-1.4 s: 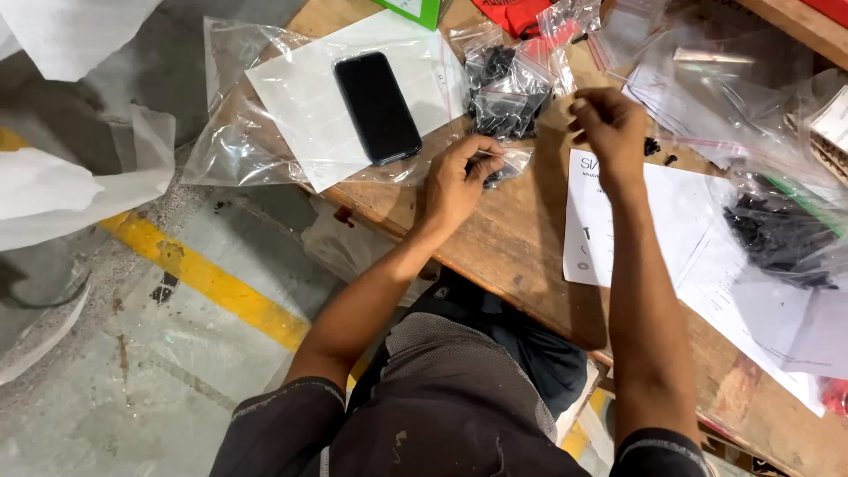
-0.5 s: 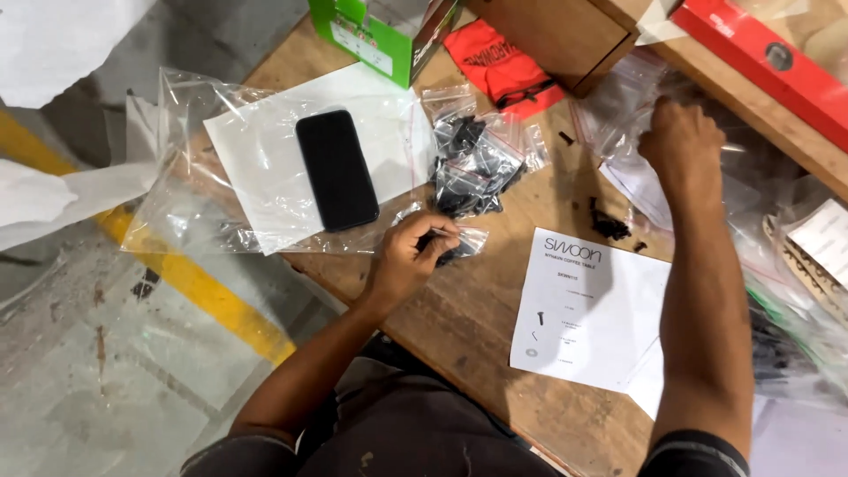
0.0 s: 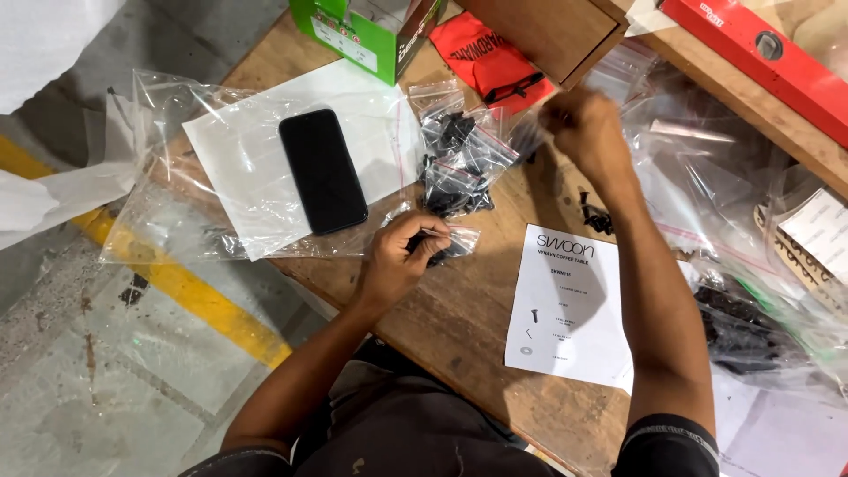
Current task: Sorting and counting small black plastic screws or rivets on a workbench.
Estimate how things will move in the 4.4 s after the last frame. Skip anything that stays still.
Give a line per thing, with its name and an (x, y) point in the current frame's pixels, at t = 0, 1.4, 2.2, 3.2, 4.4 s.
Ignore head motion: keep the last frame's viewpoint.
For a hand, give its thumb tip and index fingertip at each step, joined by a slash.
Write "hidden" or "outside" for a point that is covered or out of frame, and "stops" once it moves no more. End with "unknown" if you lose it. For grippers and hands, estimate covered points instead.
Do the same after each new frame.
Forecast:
small zip bag of black screws: (526, 135) (507, 57) (503, 75) stops
small zip bag of black screws: (480, 146) (480, 146) (480, 146) (485, 148) (484, 55)
right hand: (536, 133)/(536, 123) (521, 29)/(508, 13) (565, 153)/(567, 143) (506, 148)/(509, 144) (525, 52)/(512, 54)

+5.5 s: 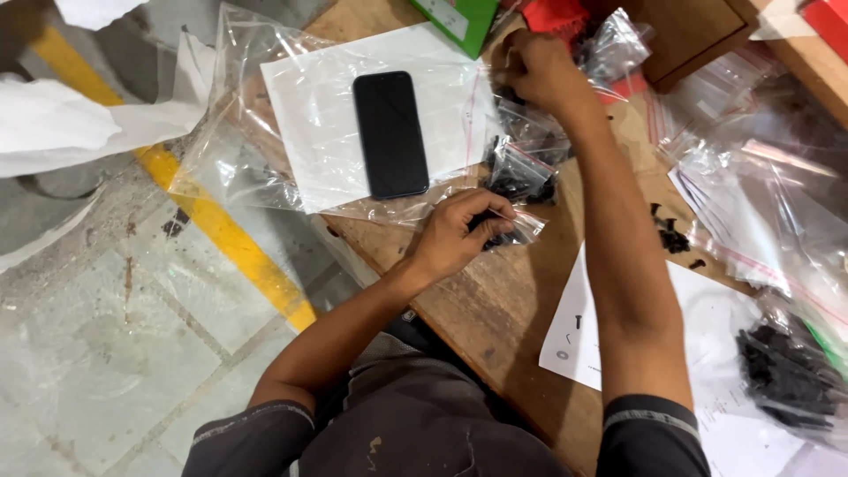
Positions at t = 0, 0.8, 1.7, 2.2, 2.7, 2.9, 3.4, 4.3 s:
small zip bag of black screws: (510, 82) (549, 49) (554, 49) hidden hidden hidden hidden hidden
small zip bag of black screws: (541, 133) (541, 133) (576, 81) (568, 94) (568, 94) hidden hidden hidden
small zip bag of black screws: hidden hidden (532, 137) (532, 137) (536, 143) (590, 95) (567, 93) (603, 129)
right hand: (503, 73)/(508, 48) (584, 29)/(588, 21) (605, 75)/(605, 65) (592, 70)/(597, 69) (559, 152)/(564, 141) (618, 95)/(621, 97) (608, 63)/(618, 63) (562, 315)/(580, 303)

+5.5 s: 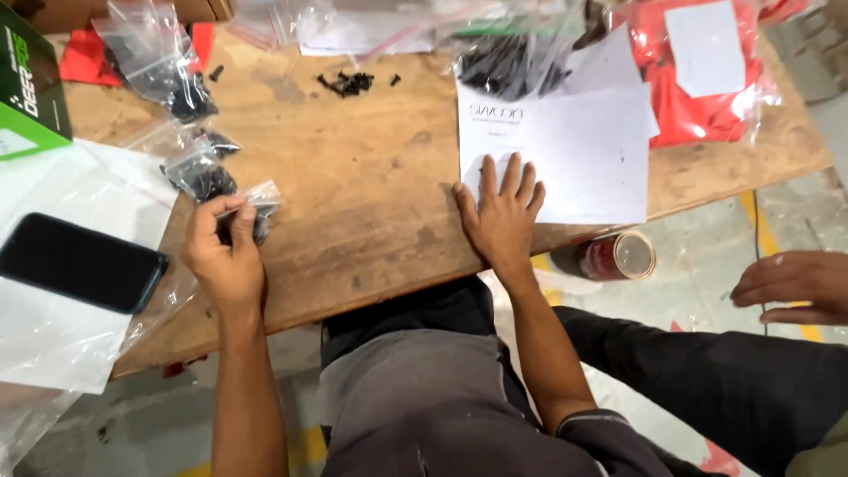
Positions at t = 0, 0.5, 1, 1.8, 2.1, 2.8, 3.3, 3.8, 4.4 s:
small zip bag of black screws: (256, 209) (259, 209) (255, 209) (255, 212) (256, 210) (260, 211) (257, 213) (287, 233) (266, 239)
left hand: (248, 202)/(237, 203) (252, 201)/(238, 203) (250, 202)/(239, 203) (250, 204)/(238, 204) (250, 205)/(238, 204) (253, 204)/(242, 204) (252, 204)/(240, 206) (267, 221)/(264, 217) (259, 217)/(260, 216)
right hand: (460, 188)/(489, 159) (458, 187)/(497, 156) (440, 209)/(455, 190) (442, 210)/(457, 182) (440, 207)/(463, 175) (445, 202)/(476, 167) (446, 201)/(474, 169) (372, 199)/(376, 176) (303, 136)/(303, 146)

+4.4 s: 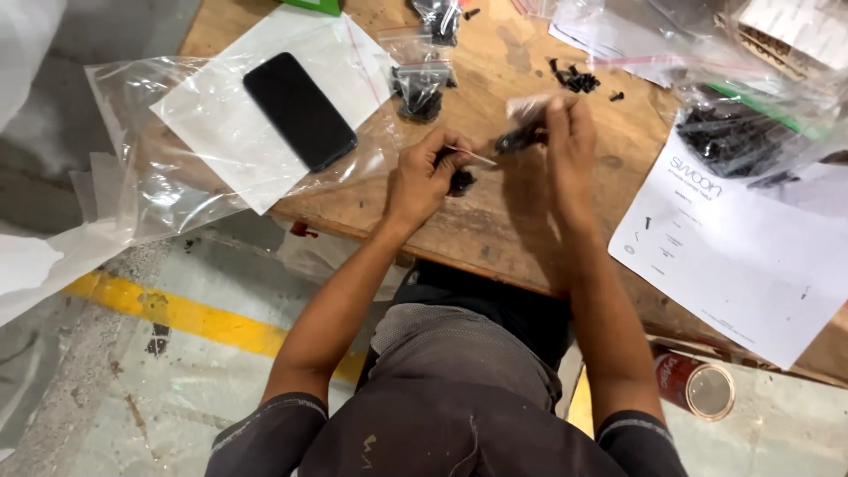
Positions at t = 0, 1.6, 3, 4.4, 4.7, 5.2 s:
small zip bag of black screws: (461, 172) (416, 72) (411, 84) (468, 52) (482, 34) (448, 77)
small zip bag of black screws: (527, 125) (430, 14) outside outside outside hidden
left hand: (468, 150)/(469, 150) (446, 83)/(375, 25) (416, 69)/(410, 53) (474, 83)/(456, 30) (483, 84)/(478, 44) (477, 94)/(478, 56)
right hand: (551, 101)/(540, 110) outside (450, 69)/(431, 31) (446, 65)/(448, 44) (502, 113)/(511, 79) (584, 234)/(623, 217)

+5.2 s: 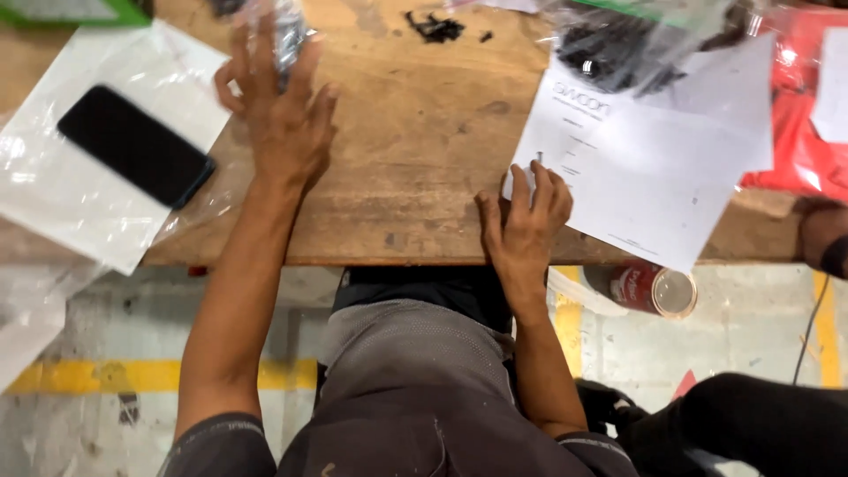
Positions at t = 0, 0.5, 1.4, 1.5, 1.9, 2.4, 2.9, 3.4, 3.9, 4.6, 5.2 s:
handful of small black screws: hidden hidden hidden (424, 108) (428, 110) (399, 116) (399, 139) (398, 138) (399, 138) (389, 128) (390, 129)
left hand: (332, 81)/(317, 40) (373, 126)/(369, 91) (381, 146)/(370, 118) (386, 141)/(377, 118) (429, 131)/(427, 94) (389, 91)/(406, 110) (346, 94)/(421, 109) (340, 92)/(418, 105) (344, 93)/(415, 108) (327, 72)/(410, 88) (320, 75)/(404, 96)
right hand: (484, 197)/(516, 170) (450, 161)/(469, 121) (389, 148)/(418, 101) (403, 153)/(415, 111) (447, 123)/(440, 82) (441, 115)/(438, 103) (481, 89)/(475, 64) (473, 67)/(468, 59) (429, 74)/(421, 56) (423, 87)/(403, 75) (404, 74)/(395, 59)

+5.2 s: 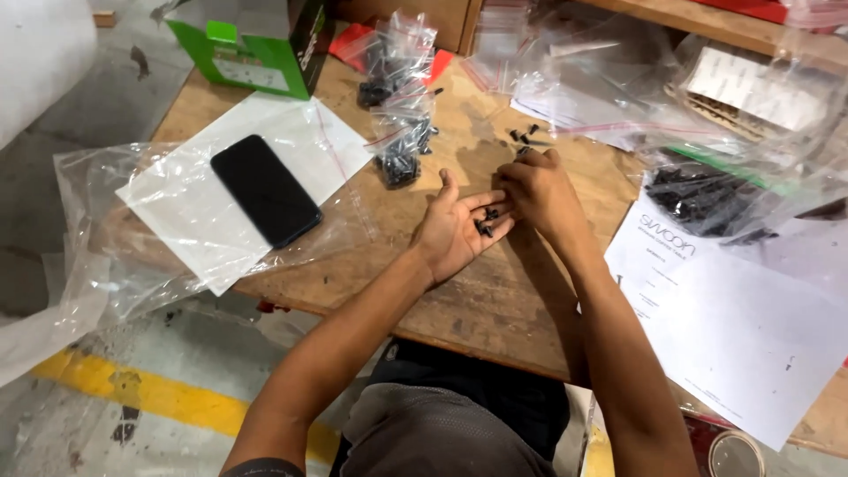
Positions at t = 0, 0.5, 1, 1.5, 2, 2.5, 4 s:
left hand: (441, 169)/(503, 196) (438, 169)/(506, 194) (439, 168)/(509, 193) (437, 168)/(506, 190) (433, 167)/(501, 187) (435, 167)/(496, 184) (529, 175)/(537, 185)
right hand: (508, 179)/(504, 166) (513, 200)/(505, 186) (564, 176)/(558, 162) (562, 182)/(557, 171) (566, 170)/(567, 150) (540, 158)/(537, 147) (550, 172)/(551, 158)

